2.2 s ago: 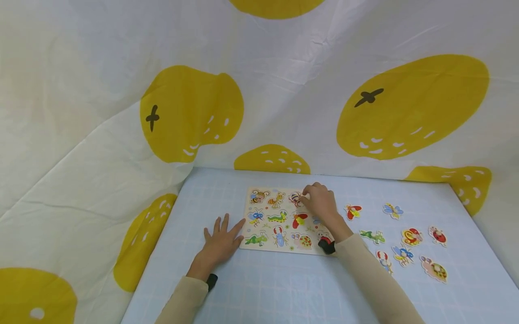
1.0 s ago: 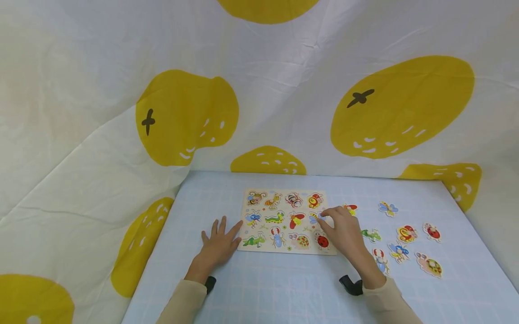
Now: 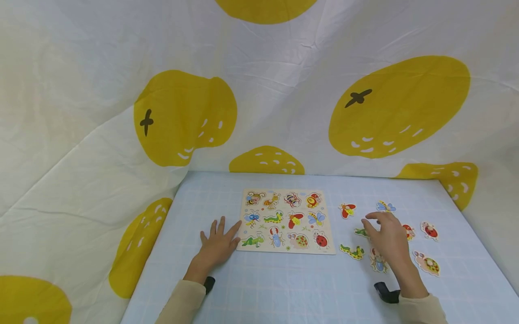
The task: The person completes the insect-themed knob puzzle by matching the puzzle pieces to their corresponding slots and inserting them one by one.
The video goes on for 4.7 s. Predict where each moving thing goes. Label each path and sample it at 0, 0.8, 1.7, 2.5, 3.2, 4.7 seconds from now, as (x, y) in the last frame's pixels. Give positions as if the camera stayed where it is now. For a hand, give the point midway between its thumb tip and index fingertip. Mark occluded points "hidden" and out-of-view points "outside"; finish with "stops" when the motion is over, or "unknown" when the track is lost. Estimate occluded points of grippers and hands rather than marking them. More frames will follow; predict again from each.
red and yellow bee puzzle piece: (408, 232) (407, 230) (404, 232) (405, 233) (399, 228) (349, 210)
right hand: (366, 222) (403, 229) (413, 237) (413, 237) (407, 230) (356, 211)

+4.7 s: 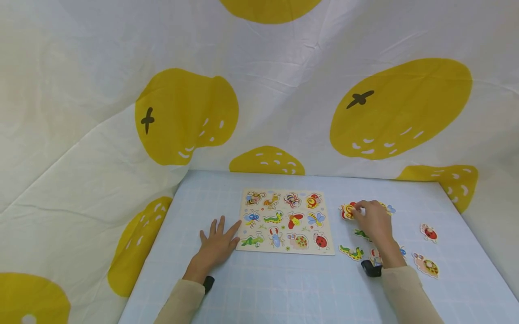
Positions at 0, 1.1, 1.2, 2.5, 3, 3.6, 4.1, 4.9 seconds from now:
red and yellow bee puzzle piece: (349, 212) (323, 200) (321, 200) (312, 200) stops
right hand: (356, 212) (326, 201) (324, 200) (314, 200) (315, 201) (315, 202) (318, 197) (335, 202)

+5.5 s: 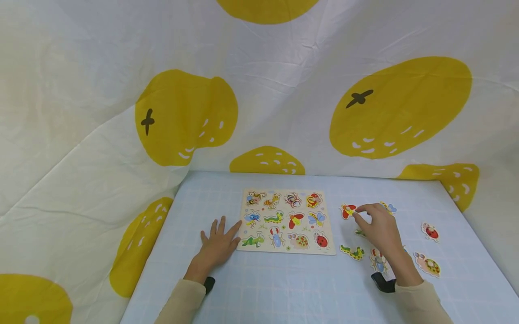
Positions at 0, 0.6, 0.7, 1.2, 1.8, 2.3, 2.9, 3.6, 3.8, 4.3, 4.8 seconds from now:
blue fly puzzle piece: hidden hidden hidden (398, 250) (397, 250) (396, 249) (387, 238) (357, 230) (350, 228) (326, 221) (300, 220)
right hand: (357, 215) (383, 236) (386, 239) (401, 254) (402, 257) (401, 256) (389, 246) (359, 234) (352, 232) (329, 227) (304, 223)

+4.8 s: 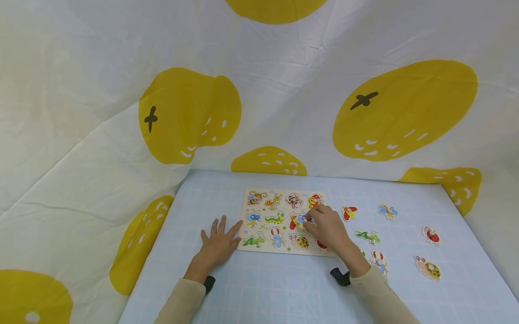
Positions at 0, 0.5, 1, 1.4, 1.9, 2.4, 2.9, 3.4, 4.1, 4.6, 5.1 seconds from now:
blue fly puzzle piece: (302, 221) (286, 218) (270, 217) (259, 216) (252, 217) stops
right hand: (306, 224) (287, 222) (271, 219) (260, 217) (253, 219) (252, 220) (252, 221) (251, 220) (252, 221) (258, 217) (270, 216)

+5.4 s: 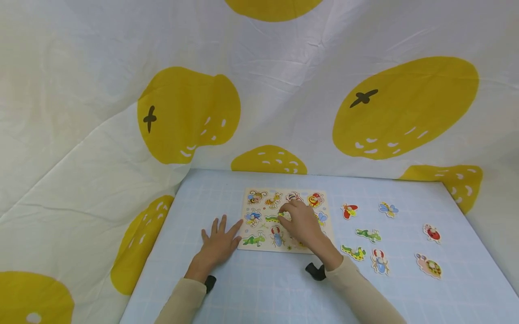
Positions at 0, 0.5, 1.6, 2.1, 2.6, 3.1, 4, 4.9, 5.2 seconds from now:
green caterpillar puzzle piece: (354, 252) (354, 252) (354, 252) (352, 252) (352, 251) (352, 251) (351, 251) (341, 240) (332, 236)
right hand: (279, 218) (298, 223) (349, 242) (354, 254) (354, 256) (354, 256) (355, 255) (344, 245) (334, 240)

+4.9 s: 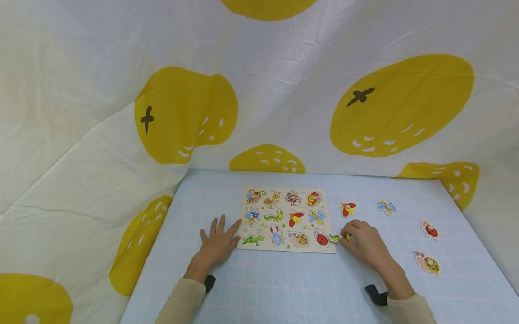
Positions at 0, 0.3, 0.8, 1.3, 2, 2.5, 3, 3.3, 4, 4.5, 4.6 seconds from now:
green caterpillar puzzle piece: (340, 238) (330, 234) (316, 229) (295, 223) (276, 218) stops
right hand: (342, 243) (333, 238) (318, 232) (296, 228) (276, 218) (273, 217) (272, 218) (272, 218) (272, 219) (276, 215) (279, 213)

